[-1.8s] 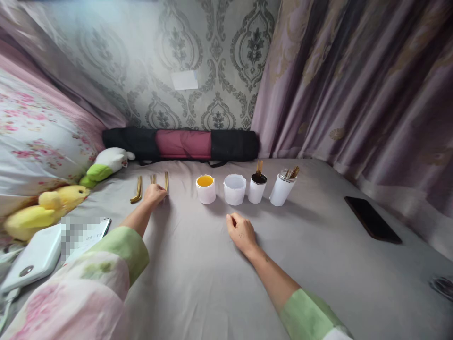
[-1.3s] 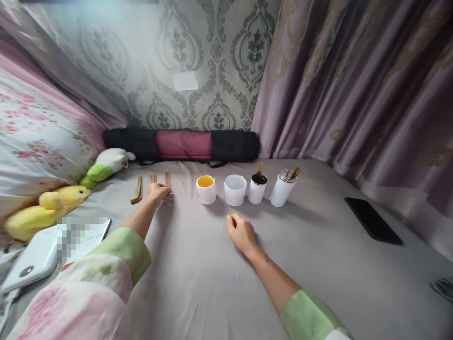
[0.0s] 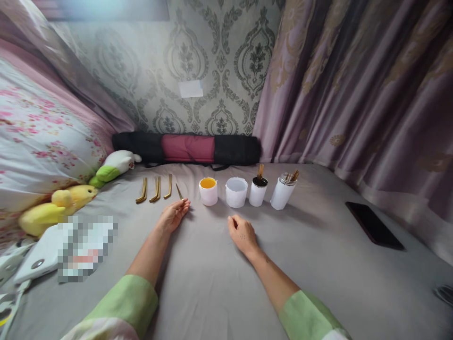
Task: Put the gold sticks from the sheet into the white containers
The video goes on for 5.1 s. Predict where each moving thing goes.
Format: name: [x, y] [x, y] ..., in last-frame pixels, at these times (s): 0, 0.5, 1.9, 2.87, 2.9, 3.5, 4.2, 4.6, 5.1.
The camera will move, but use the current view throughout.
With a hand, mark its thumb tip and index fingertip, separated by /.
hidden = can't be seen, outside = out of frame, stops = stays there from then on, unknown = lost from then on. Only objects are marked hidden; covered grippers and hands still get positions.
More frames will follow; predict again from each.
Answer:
thin gold stick: [180, 195] [187, 202] [221, 202] [234, 215] stops
left hand: [185, 202]/[187, 200] [194, 210]/[195, 207] [222, 234]/[229, 227] [226, 240]/[230, 243] [226, 239]/[230, 243] [228, 241]/[233, 237] [228, 246]/[231, 237] stops
right hand: [231, 219]/[230, 227] [231, 220]/[230, 228] [235, 216]/[230, 216] [233, 215]/[231, 216] [233, 216]/[231, 216] [234, 215]/[232, 217] [236, 212]/[235, 214] [245, 196]/[244, 197] [250, 190]/[249, 192]

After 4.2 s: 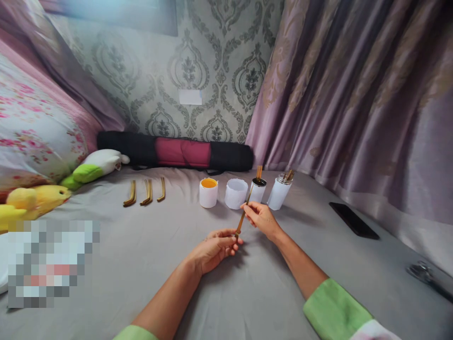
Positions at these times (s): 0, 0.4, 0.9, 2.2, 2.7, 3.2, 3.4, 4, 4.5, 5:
thin gold stick: [245, 210] [245, 213] [246, 211] [281, 166] [272, 165] [266, 173] [263, 173] stops
left hand: [239, 241]/[240, 233] [238, 241]/[239, 234] [237, 240]/[238, 233] [225, 226]/[228, 224] stops
right hand: [245, 206]/[242, 210] [254, 190]/[250, 193] [258, 184]/[255, 188] [299, 143]/[296, 149] [280, 149]/[276, 152] [269, 160]/[266, 164] [268, 162]/[265, 166] [263, 167]/[264, 171] stops

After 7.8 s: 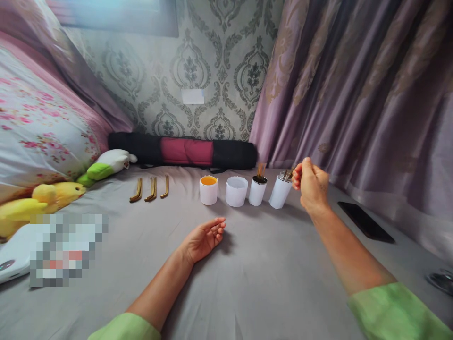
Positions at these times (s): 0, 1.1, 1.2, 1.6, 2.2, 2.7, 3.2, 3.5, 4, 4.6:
left hand: [220, 221]/[224, 220] [220, 222]/[222, 220] [220, 223]/[222, 220] [220, 222]/[221, 219] [201, 204]/[201, 204] [185, 198]/[183, 198] [165, 196]/[167, 195] [160, 195]/[162, 193] [165, 195]/[167, 193] [166, 195]/[166, 192]
right hand: [309, 156]/[299, 171] [239, 198]/[236, 211] [237, 201]/[236, 214] [237, 206]/[235, 219] [237, 207]/[235, 220] stops

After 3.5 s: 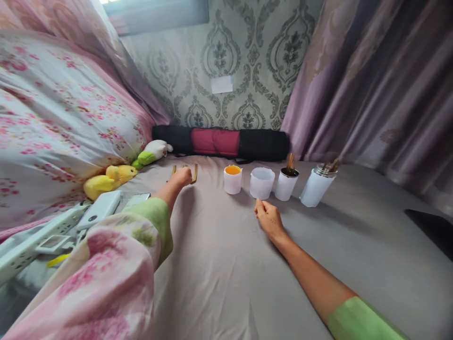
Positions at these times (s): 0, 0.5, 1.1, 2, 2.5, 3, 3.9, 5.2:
thin gold stick: hidden hidden hidden hidden hidden hidden [207, 177] [218, 190]

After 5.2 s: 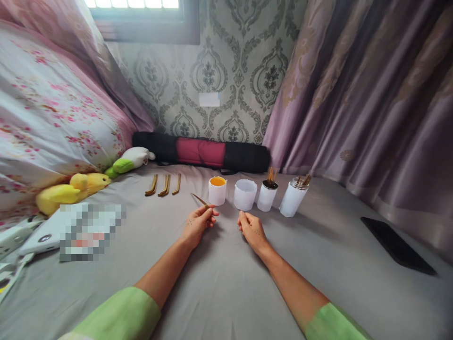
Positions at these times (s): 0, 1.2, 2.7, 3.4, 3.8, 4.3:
thin gold stick: [202, 201] [217, 187] [242, 207] [246, 206] stops
left hand: [215, 210]/[215, 206] [223, 219]/[226, 213] [224, 227]/[230, 223] [226, 225]/[231, 226] [226, 226]/[234, 226] [229, 223]/[233, 223]
right hand: [241, 212]/[239, 225] [241, 212]/[239, 224] [236, 215]/[235, 212] [237, 214]/[235, 214] [240, 213]/[238, 213] [242, 213]/[239, 213]

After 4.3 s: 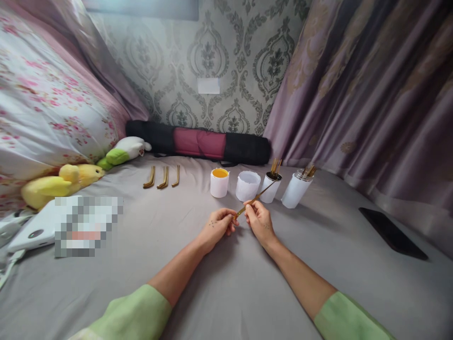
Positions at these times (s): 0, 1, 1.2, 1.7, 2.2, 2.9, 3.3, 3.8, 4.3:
thin gold stick: [254, 199] [251, 201] [252, 200] [254, 203] [258, 206] [259, 206] [277, 196] [299, 179] [307, 164]
left hand: [235, 215]/[238, 215] [240, 221]/[242, 218] [239, 221]/[242, 219] [240, 222]/[244, 220] [240, 223]/[242, 221] [237, 221]/[240, 220] [230, 215]/[232, 213] [227, 213]/[229, 210] [227, 213]/[229, 210]
right hand: [248, 205]/[245, 205] [252, 202]/[244, 205] [254, 200]/[247, 203] [271, 188]/[264, 190] [284, 185]/[280, 189] [285, 186]/[284, 189] [303, 174]/[301, 180] [331, 155]/[328, 160] [339, 138]/[333, 143]

